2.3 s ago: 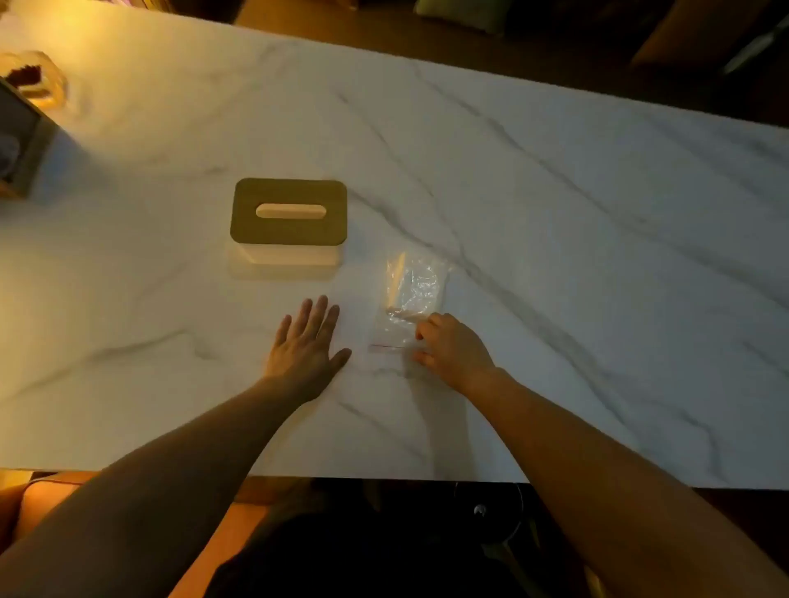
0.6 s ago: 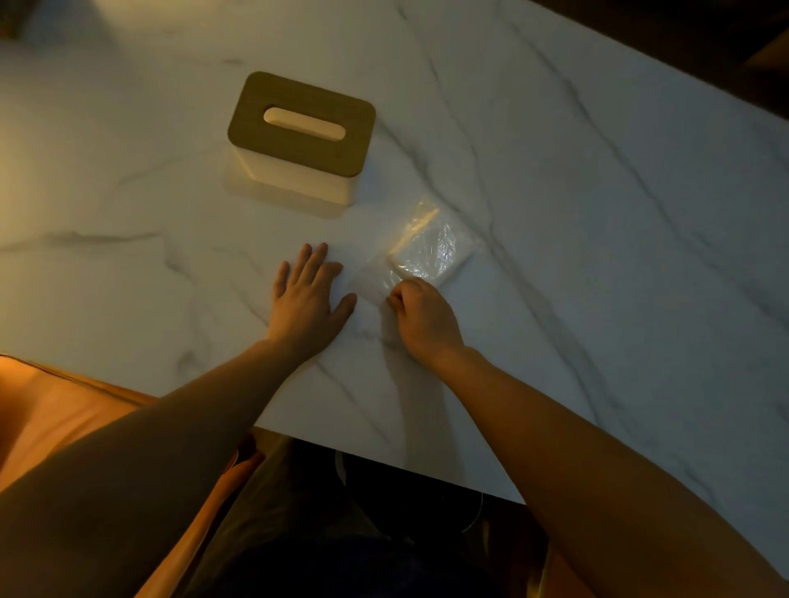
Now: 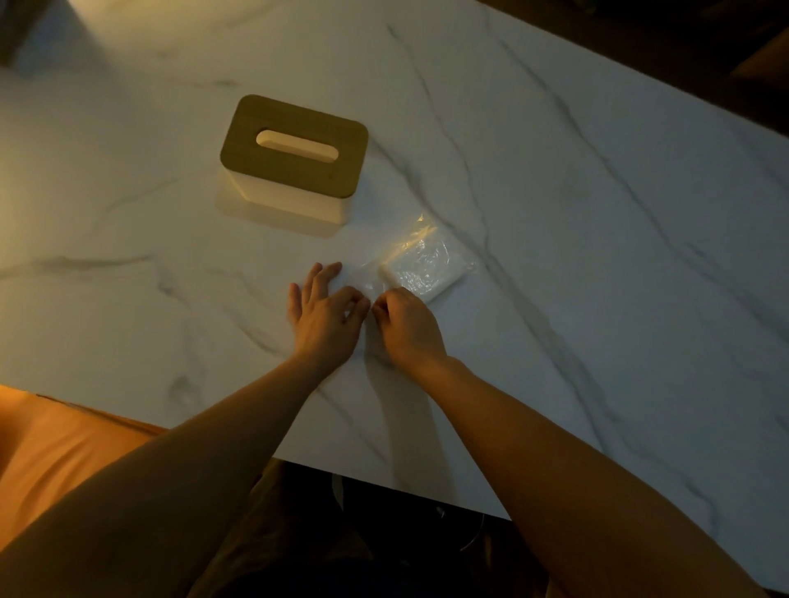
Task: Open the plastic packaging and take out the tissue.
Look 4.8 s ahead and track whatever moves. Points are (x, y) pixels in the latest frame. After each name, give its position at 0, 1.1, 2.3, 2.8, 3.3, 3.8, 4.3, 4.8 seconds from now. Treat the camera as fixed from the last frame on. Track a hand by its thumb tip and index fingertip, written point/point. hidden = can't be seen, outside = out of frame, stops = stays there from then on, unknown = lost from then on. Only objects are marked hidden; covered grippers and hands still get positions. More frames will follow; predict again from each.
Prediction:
clear plastic packaging bag: (412, 265) (416, 272) (440, 296) (433, 297) (433, 296) (432, 294) (434, 297) (422, 281)
white tissue stack: (425, 261) (426, 259) (435, 281) (429, 283) (430, 281) (428, 282) (468, 303) (518, 301)
left hand: (362, 301)/(362, 303) (353, 297)/(346, 312) (413, 268)/(421, 236) (402, 274)/(409, 236) (400, 276)/(403, 237) (401, 276)/(403, 237) (394, 279)/(401, 239) (380, 269)/(380, 227)
right hand: (376, 303)/(379, 310) (423, 279)/(423, 291) (477, 324)/(474, 332) (470, 308)/(468, 308) (462, 302)/(458, 298) (442, 285)/(452, 304) (493, 304)/(508, 306) (543, 309)/(541, 310)

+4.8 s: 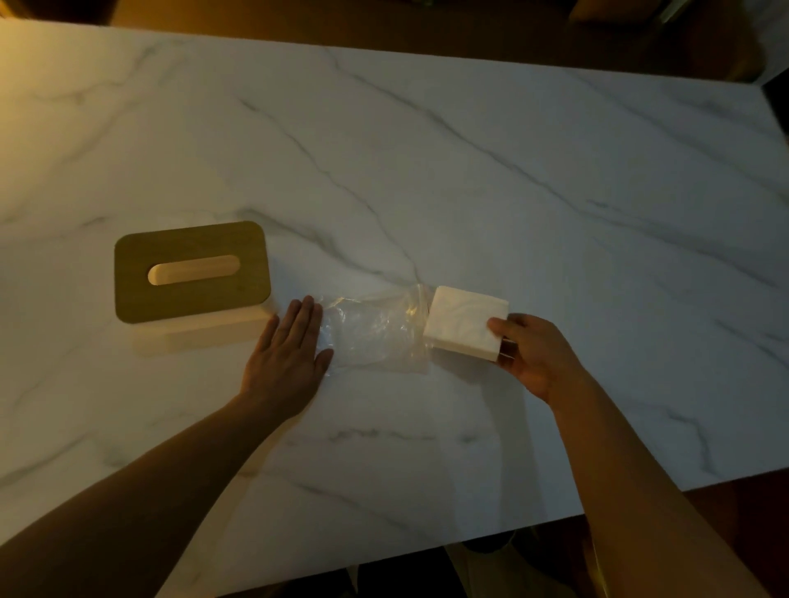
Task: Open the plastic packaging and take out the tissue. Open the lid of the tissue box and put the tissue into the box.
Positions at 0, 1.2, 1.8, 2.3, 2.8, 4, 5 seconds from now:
clear plastic packaging bag: (374, 329) (363, 345) stops
white tissue stack: (466, 323) (321, 271) (307, 275) (304, 271) (304, 271) (304, 271) (311, 275)
slotted wooden tissue box lid: (192, 271) (192, 271) (192, 271) (181, 271) (171, 262) (380, 221) (349, 220)
left hand: (327, 344)/(312, 303) (222, 379)/(182, 337) (199, 380)/(150, 336) (185, 359)/(126, 317) (185, 359)/(123, 316) (196, 342)/(123, 317) (195, 342)/(121, 314)
right hand: (490, 324)/(489, 324) (347, 264)/(355, 251) (311, 256)/(318, 238) (204, 318)/(201, 278) (204, 311)/(202, 273) (376, 252)/(397, 235) (329, 284)/(335, 260)

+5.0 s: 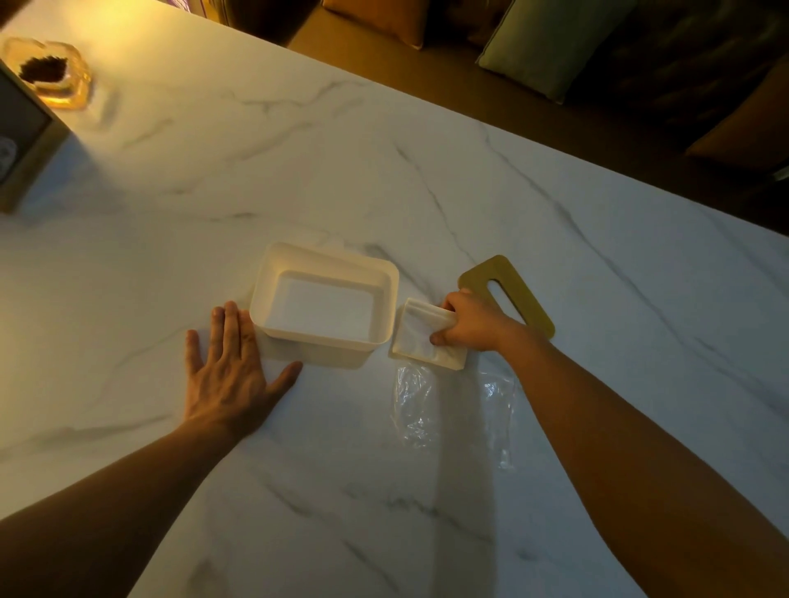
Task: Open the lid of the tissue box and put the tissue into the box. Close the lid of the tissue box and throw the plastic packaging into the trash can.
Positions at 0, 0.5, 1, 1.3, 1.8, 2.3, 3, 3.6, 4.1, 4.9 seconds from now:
white tissue stack: (432, 334) (441, 270) (306, 283) (306, 304) (310, 302) (322, 301) (322, 301) hidden hidden hidden
slotted wooden tissue box lid: (507, 301) (507, 301) (507, 301) (507, 301) (507, 301) (507, 301) (496, 292) (320, 273) (318, 285) (326, 289)
right hand: (430, 342)/(442, 320) (463, 271)/(462, 259) (334, 279)/(329, 266) (326, 298)/(320, 289) (328, 289)/(336, 277) (446, 269)/(457, 267) (482, 323)/(498, 313) (327, 323)/(336, 292) (321, 331)/(331, 301) (329, 333)/(334, 301)

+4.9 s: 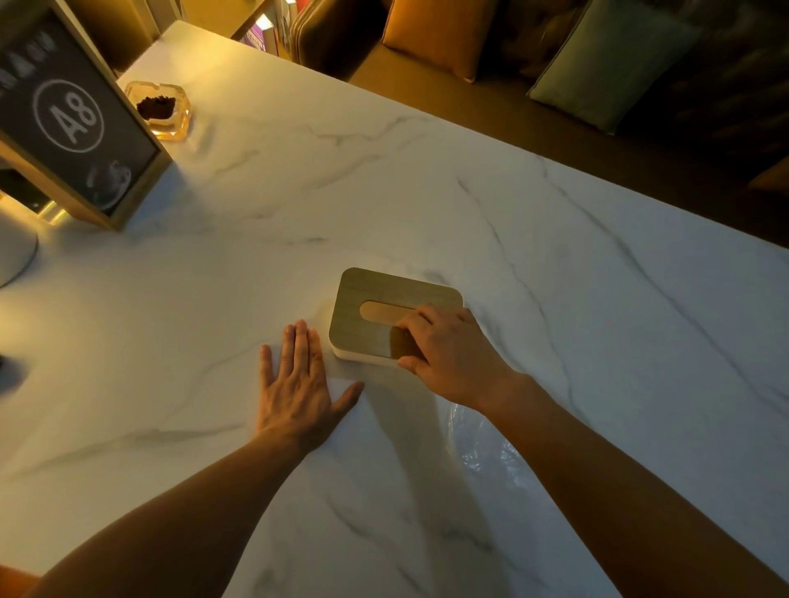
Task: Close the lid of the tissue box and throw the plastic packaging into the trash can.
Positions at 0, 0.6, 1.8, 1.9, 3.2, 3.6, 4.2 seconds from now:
clear plastic packaging bag: (491, 449) (491, 449) (599, 505) (619, 523) outside outside outside
left hand: (359, 381)/(308, 329) (354, 377)/(307, 327) (467, 444)/(461, 417) (478, 447)/(475, 420) outside stops
right hand: (397, 358)/(403, 327) (469, 395)/(490, 362) (553, 482)/(567, 495) (573, 500)/(575, 516) outside outside outside

